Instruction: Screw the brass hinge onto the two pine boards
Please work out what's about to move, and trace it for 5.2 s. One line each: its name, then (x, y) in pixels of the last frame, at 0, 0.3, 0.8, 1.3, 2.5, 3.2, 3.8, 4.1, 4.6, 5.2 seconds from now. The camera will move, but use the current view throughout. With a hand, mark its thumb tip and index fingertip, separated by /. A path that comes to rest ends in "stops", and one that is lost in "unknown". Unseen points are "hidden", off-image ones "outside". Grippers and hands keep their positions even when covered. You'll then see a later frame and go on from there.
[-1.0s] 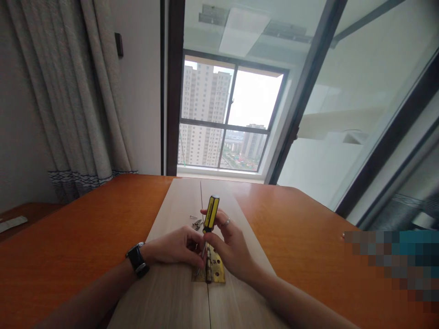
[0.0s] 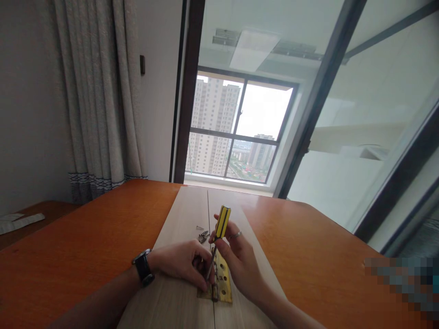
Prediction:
yellow and black screwdriver: (218, 239) (219, 239) (231, 223) (232, 219) (226, 226) (224, 228) (224, 227) (229, 221) (229, 220) (234, 222)
left hand: (212, 303)/(213, 288) (212, 301)/(216, 282) (213, 263)/(215, 249) (196, 228)/(198, 230) (189, 237)/(196, 238) (195, 233)/(198, 237) (199, 233)/(204, 235) (204, 242)/(206, 237) (207, 245)/(210, 240) (209, 241)/(212, 237)
right hand: (217, 241)/(214, 223) (221, 237)/(220, 217) (233, 219)/(234, 209) (233, 216)/(234, 214) (228, 221)/(225, 214) (226, 223)/(222, 213) (227, 222)/(224, 214) (231, 217)/(230, 214) (231, 216)/(231, 215) (233, 213)/(230, 216)

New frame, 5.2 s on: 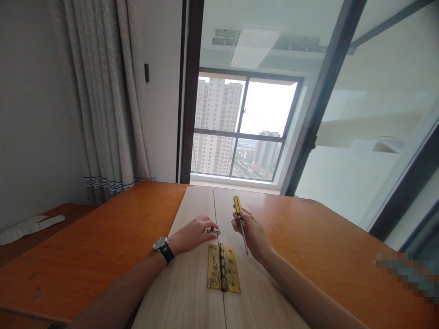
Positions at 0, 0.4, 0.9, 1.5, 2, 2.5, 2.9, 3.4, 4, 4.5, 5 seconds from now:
yellow and black screwdriver: (240, 218) (242, 218) (232, 256) (252, 229) (286, 232) (282, 237) (280, 237) (274, 238) (273, 236) (277, 240) (277, 240)
pine board: (191, 253) (191, 253) (191, 253) (191, 253) (191, 253) (191, 253) (191, 253) (191, 253) (191, 253) (191, 253) (181, 245)
left hand: (217, 237)/(219, 233) (215, 241)/(224, 238) (216, 237)/(220, 241) (218, 239)/(222, 232) (236, 316)/(235, 248) (232, 303)/(232, 241) (231, 303)/(233, 241) (232, 307)/(232, 243) (235, 310)/(236, 246) (192, 283)/(193, 255) (182, 283)/(188, 255)
right hand: (239, 210)/(236, 213) (238, 217)/(236, 202) (221, 292)/(213, 252) (240, 231)/(239, 228) (271, 226)/(273, 230) (274, 236)/(272, 235) (279, 239)/(272, 233) (271, 237)/(269, 234) (270, 235)/(267, 230) (257, 246)/(253, 233) (248, 250)/(243, 243)

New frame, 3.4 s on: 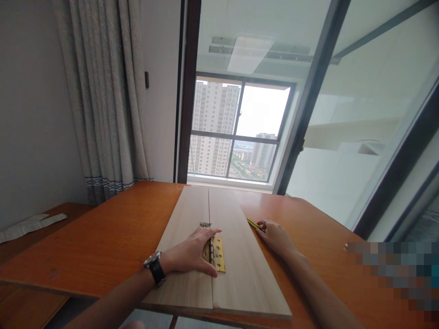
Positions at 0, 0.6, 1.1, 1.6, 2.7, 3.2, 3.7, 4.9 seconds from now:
yellow and black screwdriver: (261, 230) (260, 229) (263, 232) (263, 232) (263, 232) (263, 232) (263, 232) (163, 228)
pine board: (186, 232) (186, 232) (186, 232) (177, 232) (123, 226) (98, 227) (93, 227) (92, 229)
pine board: (235, 238) (235, 238) (235, 238) (228, 231) (166, 229) (143, 230) (137, 228) (139, 227)
brass hinge: (213, 254) (213, 254) (213, 254) (209, 252) (139, 236) (112, 235) (106, 234) (108, 233)
pile of small screws: (205, 224) (205, 224) (205, 224) (205, 224) (149, 215) (125, 214) (120, 214) (120, 214)
left hand: (219, 281)/(222, 232) (222, 282)/(225, 234) (187, 264)/(189, 244) (179, 265)/(184, 243) (109, 237)/(122, 229) (83, 237)/(96, 229) (76, 231)/(90, 214) (175, 270)/(183, 267)
right hand: (258, 229)/(257, 228) (257, 228)/(255, 224) (245, 236)/(242, 226) (236, 239)/(233, 235) (172, 226)/(170, 223) (148, 225)/(146, 225) (150, 226)/(152, 214) (163, 221)/(166, 222)

